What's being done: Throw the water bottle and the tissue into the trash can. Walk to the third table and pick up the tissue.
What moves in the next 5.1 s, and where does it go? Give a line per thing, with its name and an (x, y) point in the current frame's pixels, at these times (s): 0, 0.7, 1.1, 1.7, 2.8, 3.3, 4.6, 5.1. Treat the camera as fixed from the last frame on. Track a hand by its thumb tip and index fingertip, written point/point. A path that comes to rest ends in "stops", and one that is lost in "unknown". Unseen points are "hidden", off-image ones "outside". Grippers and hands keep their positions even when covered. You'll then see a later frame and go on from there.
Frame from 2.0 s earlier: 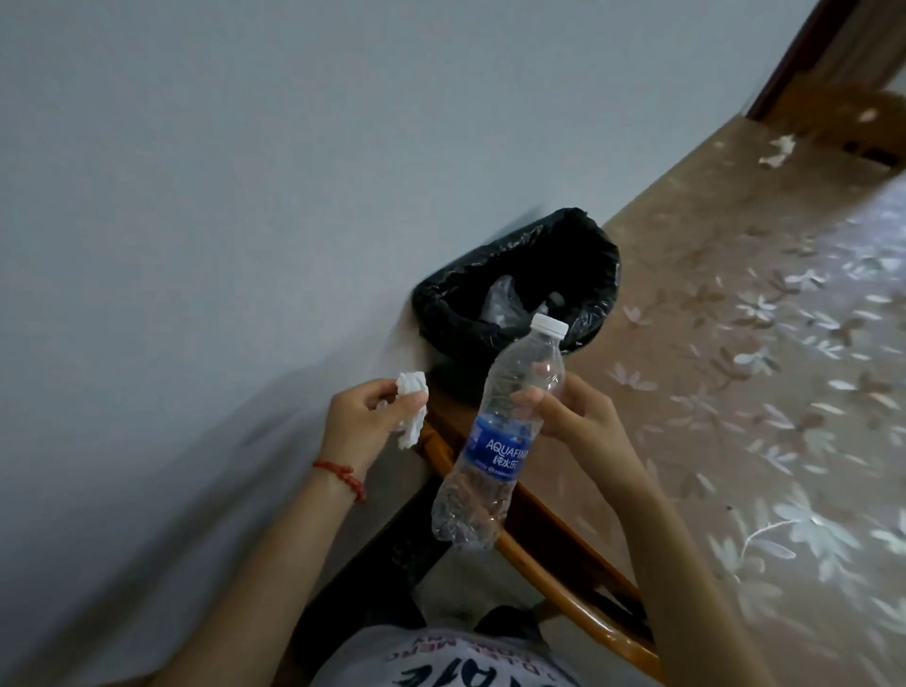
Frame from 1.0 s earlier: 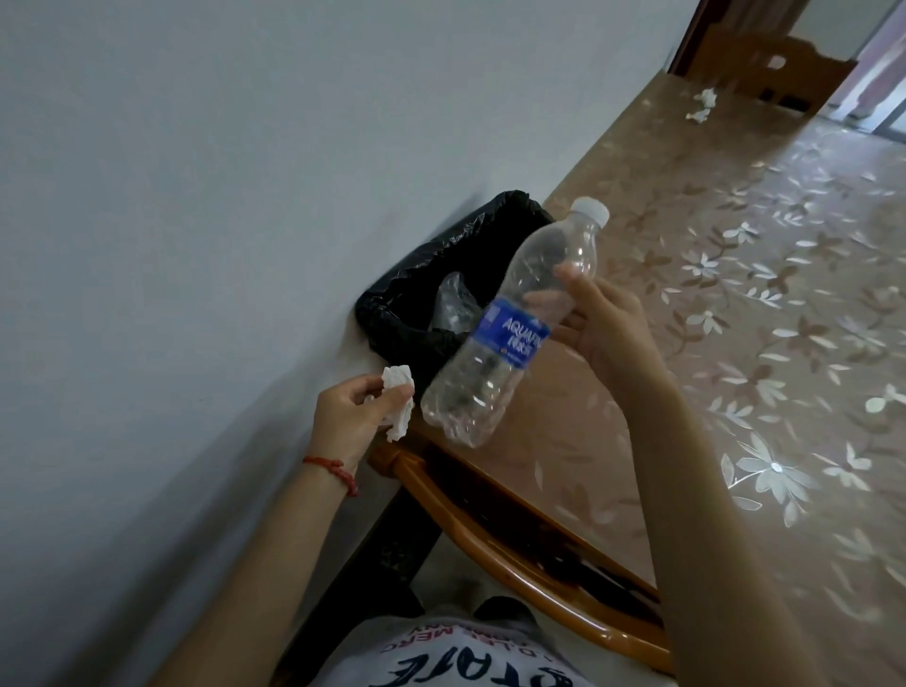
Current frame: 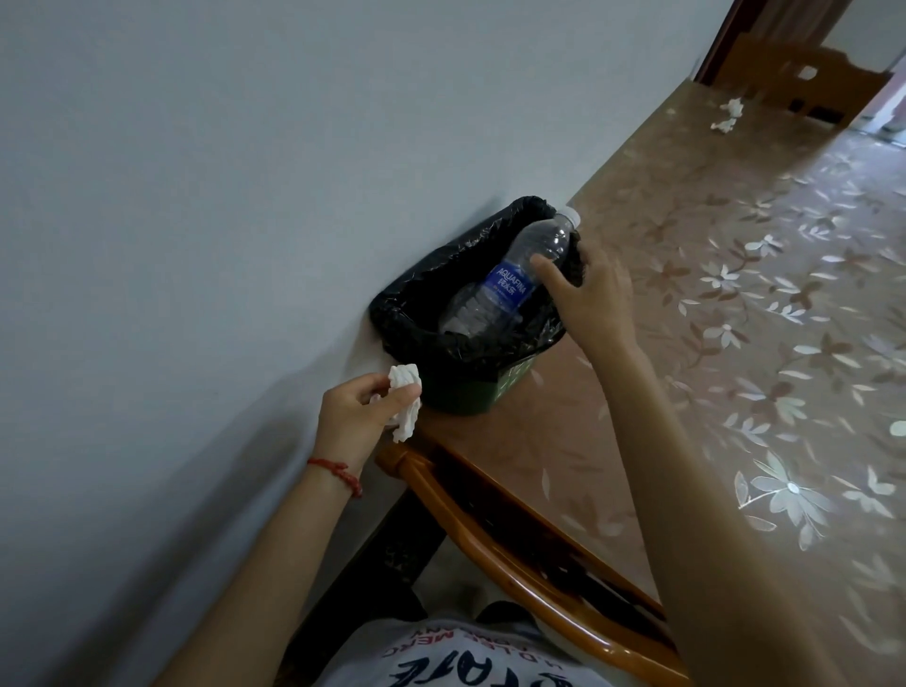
folded white tissue: (405, 399) (461, 296) (474, 309) (437, 317) (437, 317) hidden hidden hidden
left hand: (418, 384)/(417, 382) (478, 286)/(470, 277) (481, 272)/(465, 259) (466, 427)/(442, 400) (653, 568)/(645, 515) outside outside unknown
right hand: (530, 253)/(560, 254) (554, 412)/(582, 373) (552, 418)/(578, 380) (543, 442)/(570, 403) outside outside unknown

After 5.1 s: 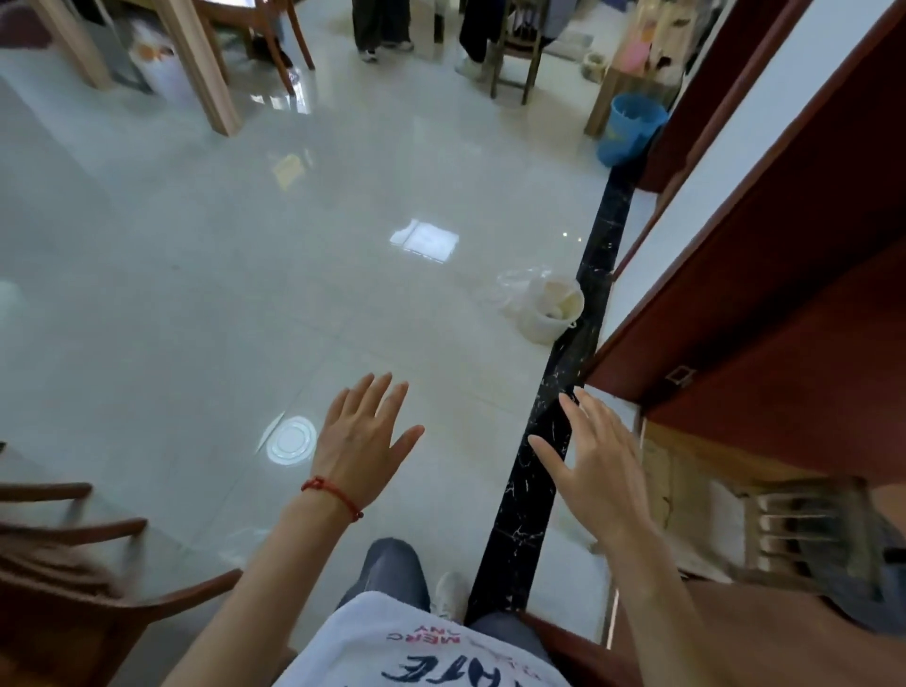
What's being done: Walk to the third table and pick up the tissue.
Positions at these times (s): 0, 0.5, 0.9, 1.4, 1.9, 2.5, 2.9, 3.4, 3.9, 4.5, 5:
left hand: (420, 408)/(395, 402) (414, 242)/(394, 259) (356, 182)/(340, 210) (250, 189)/(237, 230) (88, 174)/(83, 219) outside outside outside outside outside outside
right hand: (535, 433)/(562, 396) (497, 263)/(517, 251) (433, 185)/(446, 185) (320, 155)/(315, 148) (172, 144)/(174, 139) outside/(12, 97) outside outside outside outside outside

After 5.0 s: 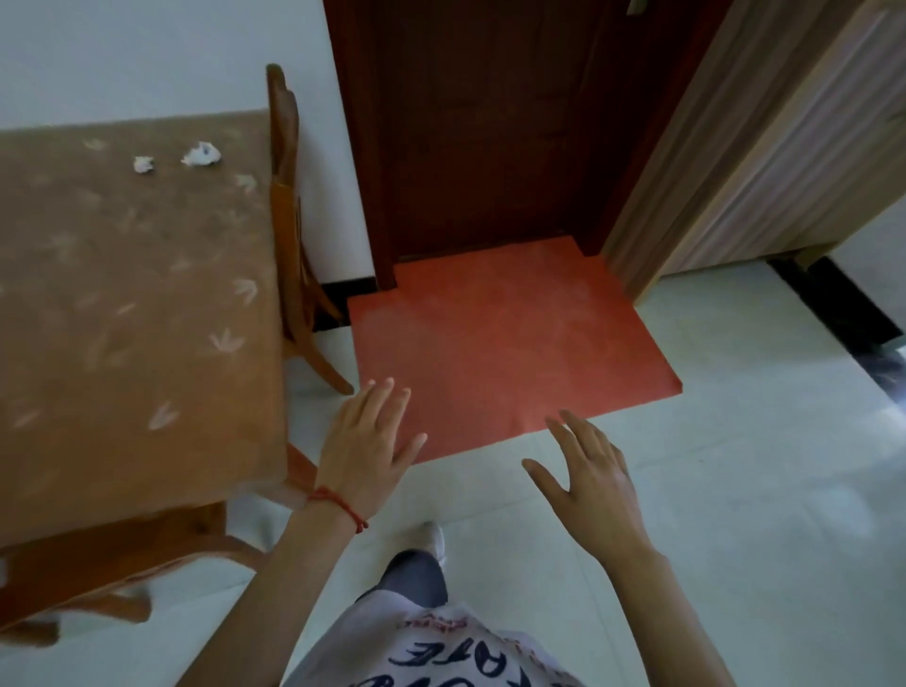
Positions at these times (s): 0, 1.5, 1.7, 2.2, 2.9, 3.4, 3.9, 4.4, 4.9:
larger crumpled white tissue: (201, 154) (201, 154) (201, 154) (201, 154) (201, 154) (201, 154) (201, 154) (192, 148) (172, 169)
left hand: (426, 418)/(400, 404) (361, 67)/(344, 92) (340, 48)/(324, 76) (290, 53)/(271, 79) (230, 93)/(208, 118) (196, 112)/(172, 130) (213, 142)/(190, 152) (188, 140)/(187, 146) (172, 158)/(161, 172)
right hand: (527, 457)/(547, 429) (414, 71)/(420, 75) (395, 54)/(401, 58) (335, 29)/(326, 33) (248, 48)/(227, 40) (204, 53)/(190, 52) (199, 40)/(185, 56) (187, 61)/(170, 64) (149, 124)/(132, 127)

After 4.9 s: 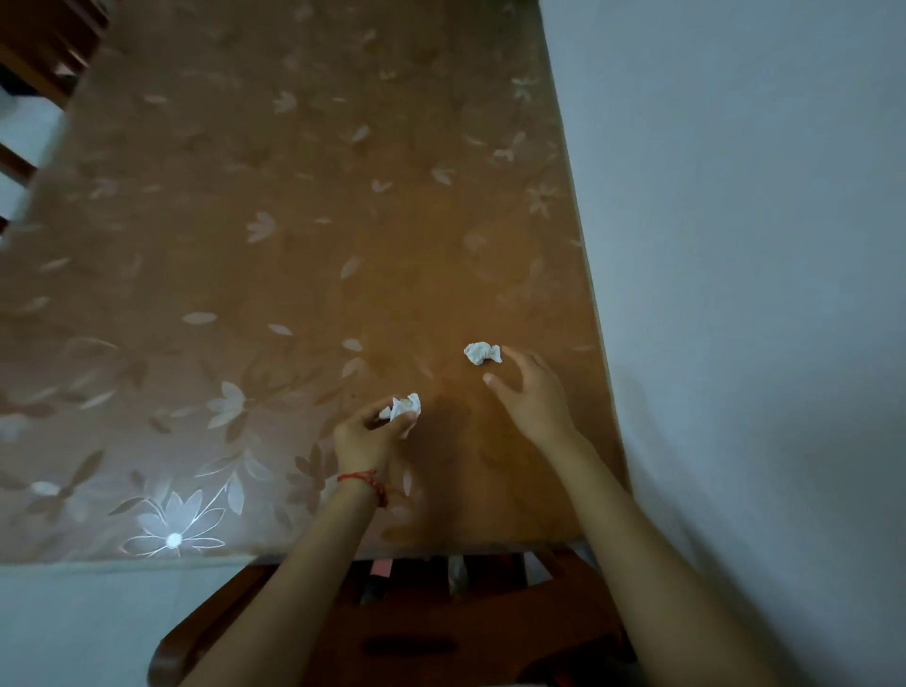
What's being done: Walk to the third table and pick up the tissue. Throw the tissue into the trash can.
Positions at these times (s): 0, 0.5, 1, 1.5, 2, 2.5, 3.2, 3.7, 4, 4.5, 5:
larger crumpled white tissue: (403, 409) (381, 428) (364, 427) (286, 468) outside outside outside outside outside outside outside
smaller crumpled white tissue: (483, 353) (477, 350) (462, 366) (398, 396) (138, 528) outside outside outside outside outside outside
left hand: (412, 412)/(397, 394) (389, 434)/(375, 418) (373, 433)/(361, 420) (298, 469)/(286, 460) (4, 650)/outside outside outside outside outside outside outside
right hand: (487, 374)/(500, 345) (466, 358)/(477, 336) (457, 375)/(459, 361) (390, 394)/(384, 391) (122, 529)/(120, 529) outside outside outside outside outside outside

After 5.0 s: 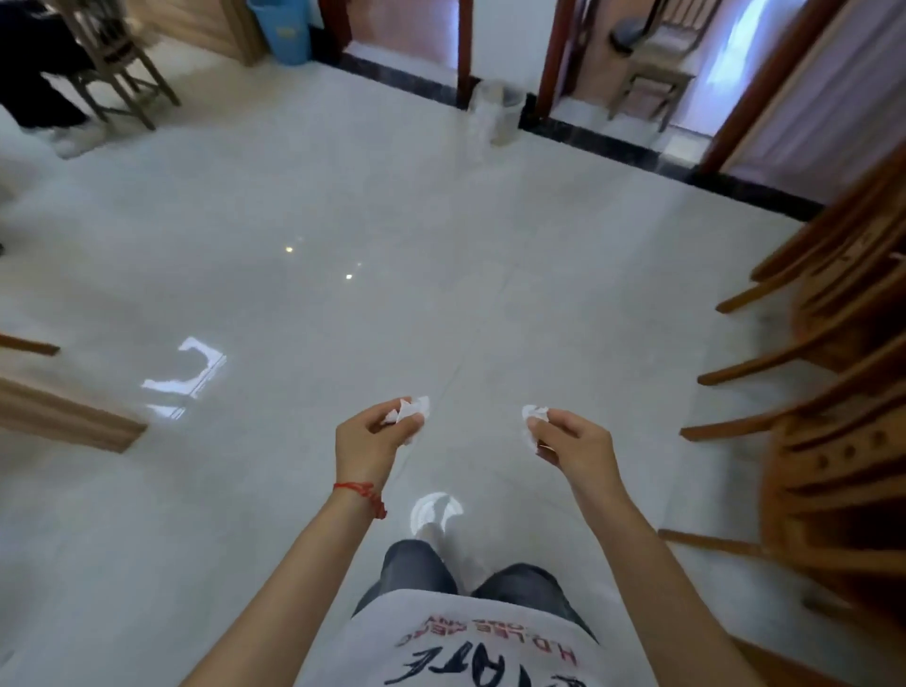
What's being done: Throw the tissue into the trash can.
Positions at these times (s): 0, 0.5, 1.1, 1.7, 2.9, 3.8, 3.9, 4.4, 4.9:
larger crumpled white tissue: (412, 411) (516, 311) (631, 180) (677, 59) outside outside outside outside outside
smaller crumpled white tissue: (534, 424) (622, 382) (720, 226) (742, 109) outside outside outside outside outside
left hand: (420, 416)/(412, 397) (522, 318)/(521, 300) (638, 183)/(632, 175) (683, 60)/(677, 58) outside outside outside outside outside
right hand: (528, 419)/(529, 413) (619, 369)/(619, 368) (722, 207)/(723, 208) (746, 89)/(748, 86) outside outside outside outside outside

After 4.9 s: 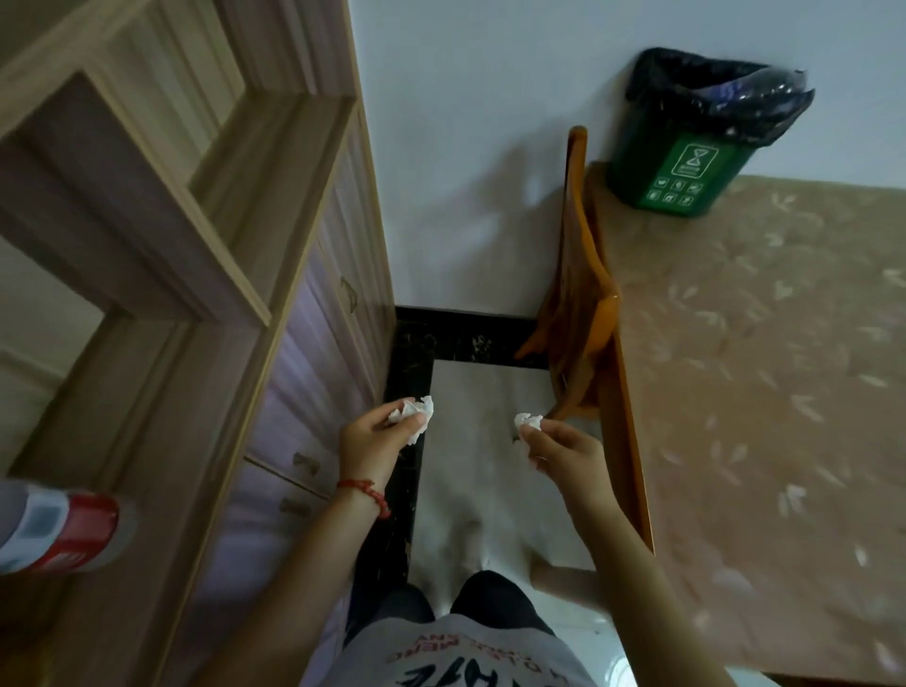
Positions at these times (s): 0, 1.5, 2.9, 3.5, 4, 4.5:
larger crumpled white tissue: (415, 414) (504, 104) (607, 112) (610, 109) (657, 62) (685, 72)
smaller crumpled white tissue: (527, 426) (561, 132) (709, 48) (674, 44) (674, 44) hidden
left hand: (425, 412)/(427, 408) (512, 109)/(512, 101) (612, 115)/(615, 104) (615, 107)/(618, 105) (656, 62)/(661, 53) (703, 45)/(705, 39)
right hand: (520, 424)/(517, 437) (560, 118)/(554, 127) (710, 40)/(704, 48) (697, 53)/(715, 59) (640, 131)/(660, 137) (640, 137)/(660, 152)

